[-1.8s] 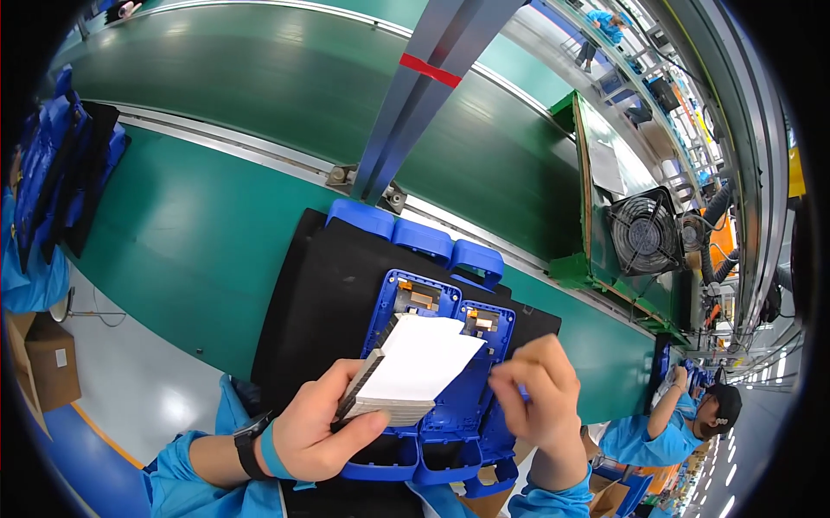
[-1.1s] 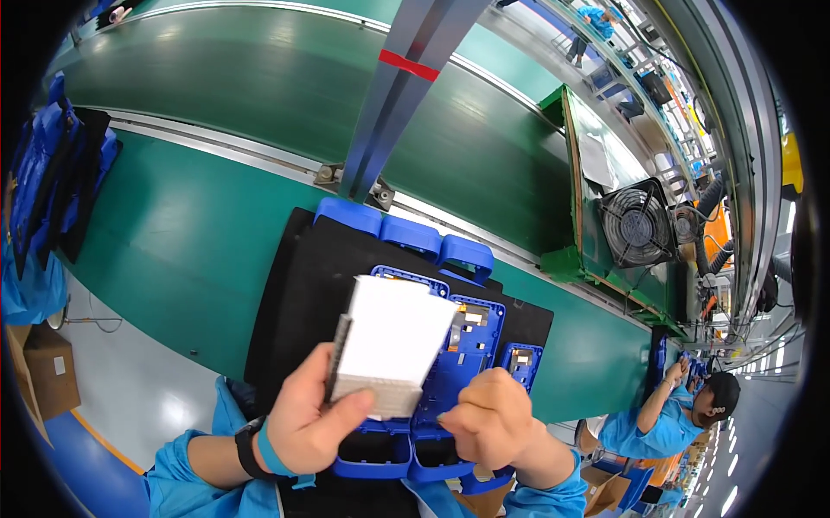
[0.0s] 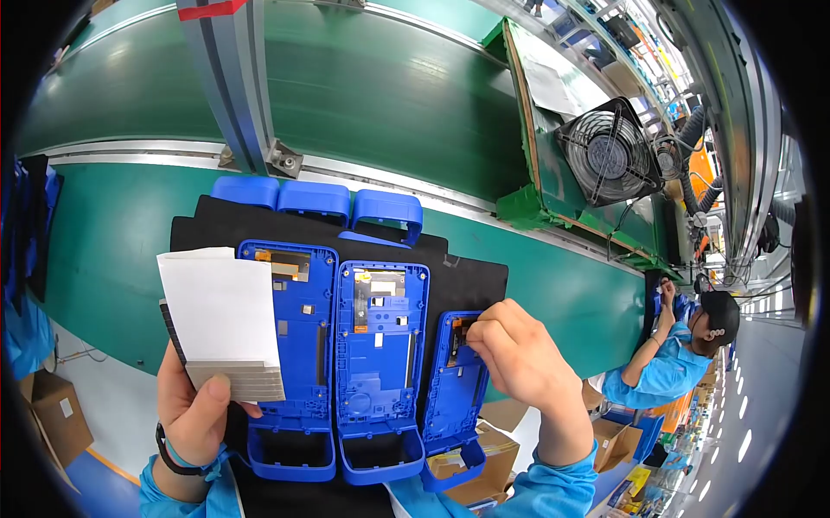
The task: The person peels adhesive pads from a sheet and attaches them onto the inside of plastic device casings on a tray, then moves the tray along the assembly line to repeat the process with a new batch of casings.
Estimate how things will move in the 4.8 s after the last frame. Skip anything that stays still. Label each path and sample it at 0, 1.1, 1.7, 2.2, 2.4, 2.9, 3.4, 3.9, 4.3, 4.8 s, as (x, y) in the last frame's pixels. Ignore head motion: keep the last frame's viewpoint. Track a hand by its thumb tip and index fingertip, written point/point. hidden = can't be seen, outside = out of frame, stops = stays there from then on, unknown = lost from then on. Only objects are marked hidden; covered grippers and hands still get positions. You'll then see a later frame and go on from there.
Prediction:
white sheet of adhesive pads: (223, 324) (222, 327) (221, 327) (223, 328) (212, 345) (201, 406) (473, 362) (506, 292) (197, 307) (230, 344)
black foam tray with blue casings: (344, 352) (344, 352) (344, 352) (344, 352) (344, 352) (349, 349) (530, 366) (566, 360) (599, 354) (599, 354)
left hand: (216, 377)/(207, 310) (215, 385)/(205, 315) (213, 385)/(203, 315) (215, 382)/(206, 314) (197, 398)/(180, 332) (188, 452)/(184, 382) (448, 385)/(461, 348) (467, 347)/(474, 318) (198, 365)/(204, 329) (227, 403)/(227, 360)
right hand: (477, 345)/(478, 339) (486, 357)/(493, 353) (483, 355)/(488, 350) (483, 355)/(496, 342) (538, 336)/(537, 330) (502, 387)/(490, 376) (558, 417)/(558, 408) (576, 232)/(571, 225) (632, 370)/(634, 369) (275, 397)/(257, 397)

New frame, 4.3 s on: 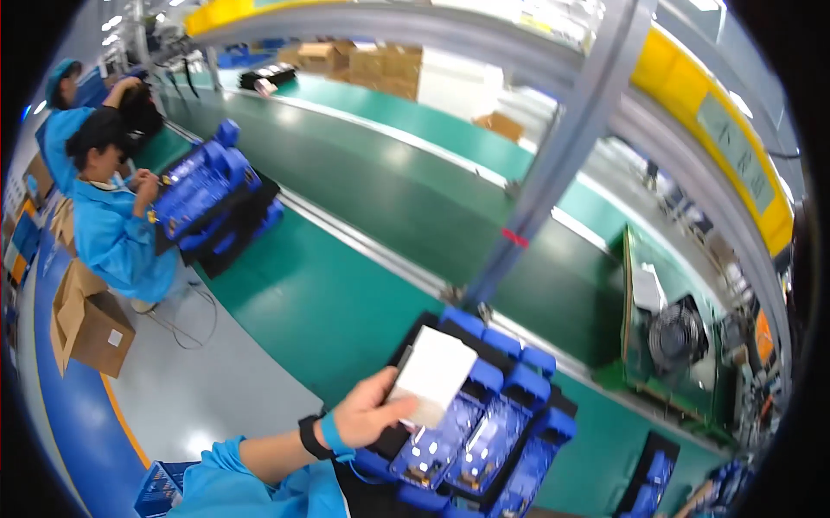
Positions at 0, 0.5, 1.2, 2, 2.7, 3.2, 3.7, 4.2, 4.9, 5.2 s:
white sheet of adhesive pads: (431, 376) (445, 402) (441, 400) (392, 381) (385, 388) (390, 390) (392, 389) (393, 388) (393, 388) (418, 418)
left hand: (416, 405)/(421, 390) (426, 432)/(431, 411) (422, 428)/(428, 406) (378, 407)/(382, 386) (371, 417)/(373, 391) (374, 420)/(377, 395) unknown
right hand: (664, 513)/(666, 515) (462, 436)/(464, 428) (447, 431)/(447, 420) (451, 460)/(450, 453) (437, 471)/(434, 462) (438, 470)/(434, 461) (443, 477)/(441, 469) (447, 490)/(445, 480) (441, 489)/(441, 477) (452, 472)/(458, 465)

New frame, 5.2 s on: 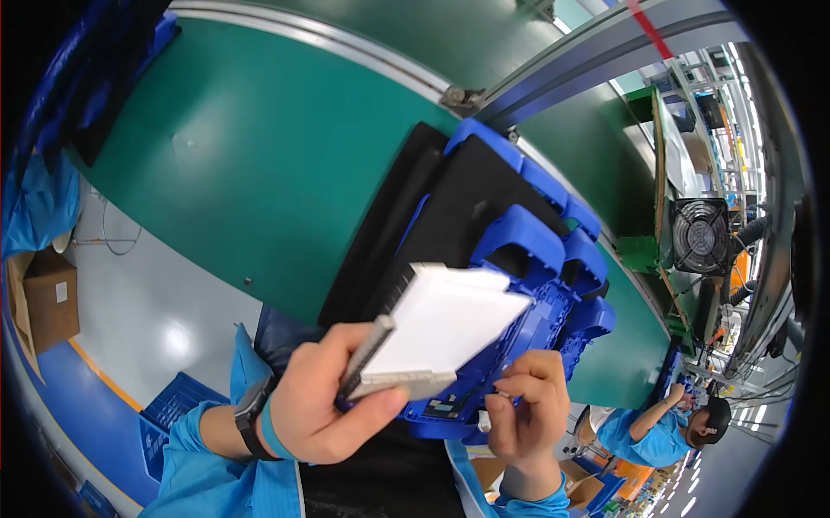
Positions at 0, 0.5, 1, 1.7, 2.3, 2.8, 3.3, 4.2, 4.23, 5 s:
white sheet of adhesive pads: (438, 329) (480, 355) (482, 338) (445, 310) stops
left hand: (401, 395)/(389, 331) (438, 408)/(440, 353) (448, 395)/(447, 342) (417, 372)/(410, 315) (422, 374)/(416, 315) (421, 376)/(414, 316) (422, 375)/(415, 315) (420, 375)/(410, 319) stops
right hand: (485, 392)/(497, 386) (463, 390)/(476, 388) (471, 387)/(481, 388) (509, 370)/(514, 369) (508, 372)/(512, 368) (509, 371)/(513, 368) (508, 370)/(512, 367) (510, 389)/(518, 386) stops

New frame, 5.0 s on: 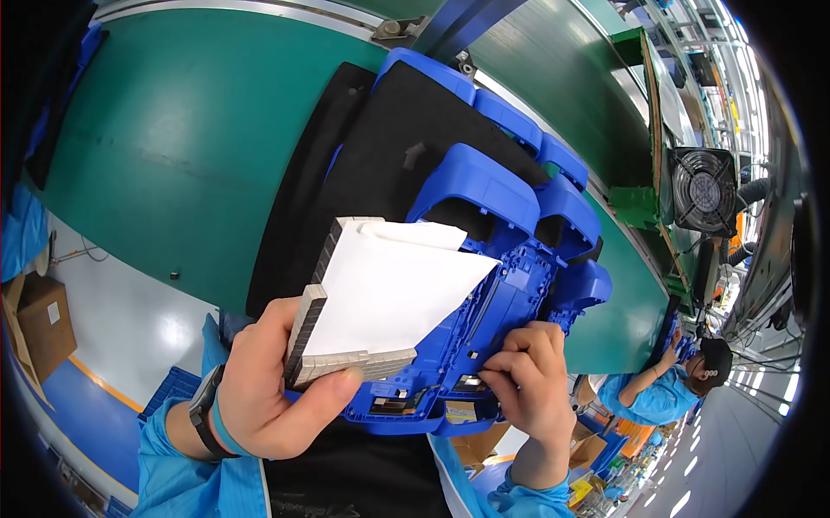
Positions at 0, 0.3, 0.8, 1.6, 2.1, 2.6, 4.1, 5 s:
white sheet of adhesive pads: (386, 295) (410, 345) (482, 381) (449, 335) (433, 334) (430, 333) (428, 336) (421, 333)
left hand: (353, 381)/(337, 311) (375, 421)/(361, 344) (442, 444)/(444, 384) (410, 410)/(410, 335) (410, 416)/(398, 330) (414, 420)/(391, 321) (415, 421)/(382, 318) (412, 422)/(381, 321)
right hand: (489, 373)/(497, 363) (508, 376)/(522, 372) (447, 414)/(465, 414) (546, 370)/(558, 369) (524, 388)/(530, 385) (516, 389)/(522, 384) (523, 396)/(531, 391) (514, 396)/(521, 391)

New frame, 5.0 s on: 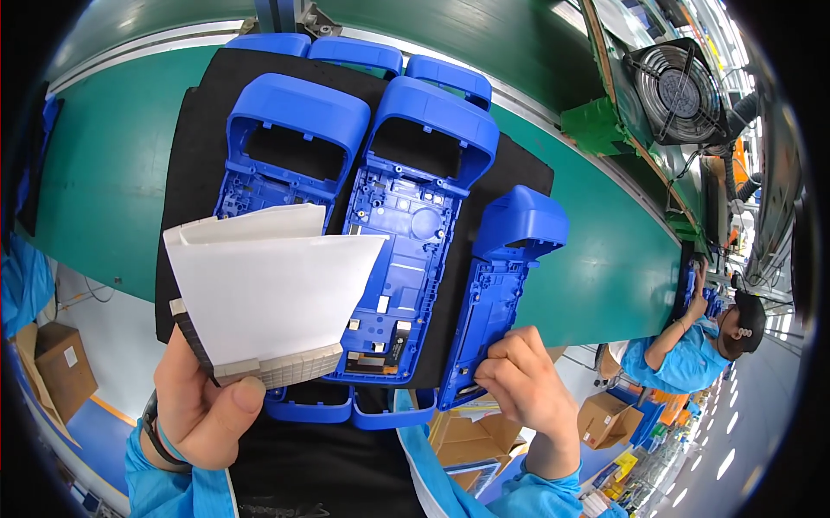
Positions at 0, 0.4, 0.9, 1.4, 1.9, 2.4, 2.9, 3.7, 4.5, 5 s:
white sheet of adhesive pads: (266, 298) (261, 294) (183, 285) (178, 267) (512, 310) (564, 314) (378, 212) (285, 243) (148, 208) (165, 210)
black foam tray with blue casings: (353, 231) (353, 231) (365, 244) (412, 247) (587, 289) (610, 269) (673, 278) stops
left hand: (251, 398)/(230, 288) (242, 397)/(221, 289) (156, 325)/(166, 263) (135, 312)/(171, 238) (504, 305)/(502, 300) (542, 323)/(537, 302) (320, 291)/(350, 225) (257, 343)/(279, 275) (135, 271)/(148, 227) (144, 276)/(163, 227)
right hand: (481, 382)/(484, 375) (493, 375)/(503, 362) (496, 330)/(500, 303) (544, 304)/(529, 286) (608, 334)/(607, 327) (547, 339)/(556, 337) (594, 308)/(603, 304) (279, 313)/(264, 299) (271, 182)/(264, 174) (271, 182)/(261, 175)

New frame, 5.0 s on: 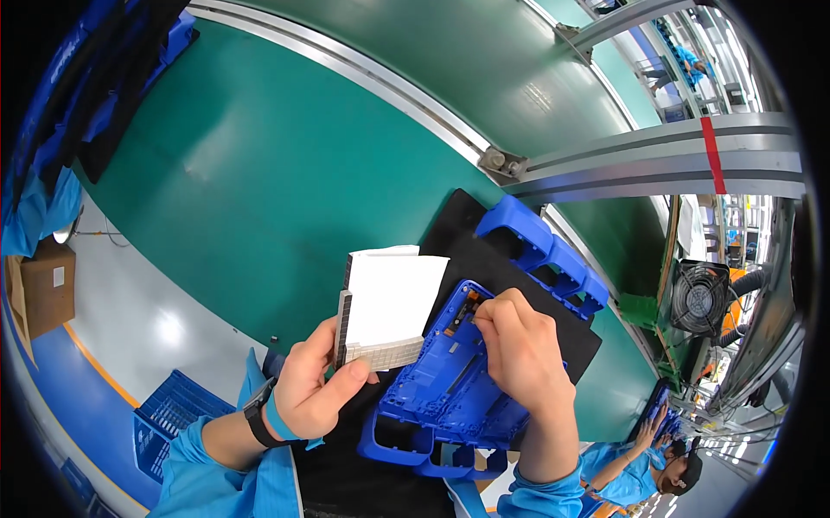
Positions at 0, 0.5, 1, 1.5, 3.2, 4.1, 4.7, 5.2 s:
white sheet of adhesive pads: (389, 308) (392, 306) (397, 310) (408, 315) (474, 357) (474, 358) (422, 316) (427, 317)
left hand: (361, 365)/(370, 315) (360, 364)/(372, 317) (367, 370)/(374, 316) (375, 378)/(380, 322) (435, 415)/(446, 353) (431, 400)/(440, 350) (397, 373)/(402, 326) (399, 375)/(405, 328)
right hand: (484, 321)/(485, 318) (482, 322)/(485, 317) (484, 322)/(488, 319) (491, 346)/(494, 339) (495, 390)/(500, 384) (516, 392)/(524, 393) (518, 358)/(520, 355) (519, 358)/(520, 354)

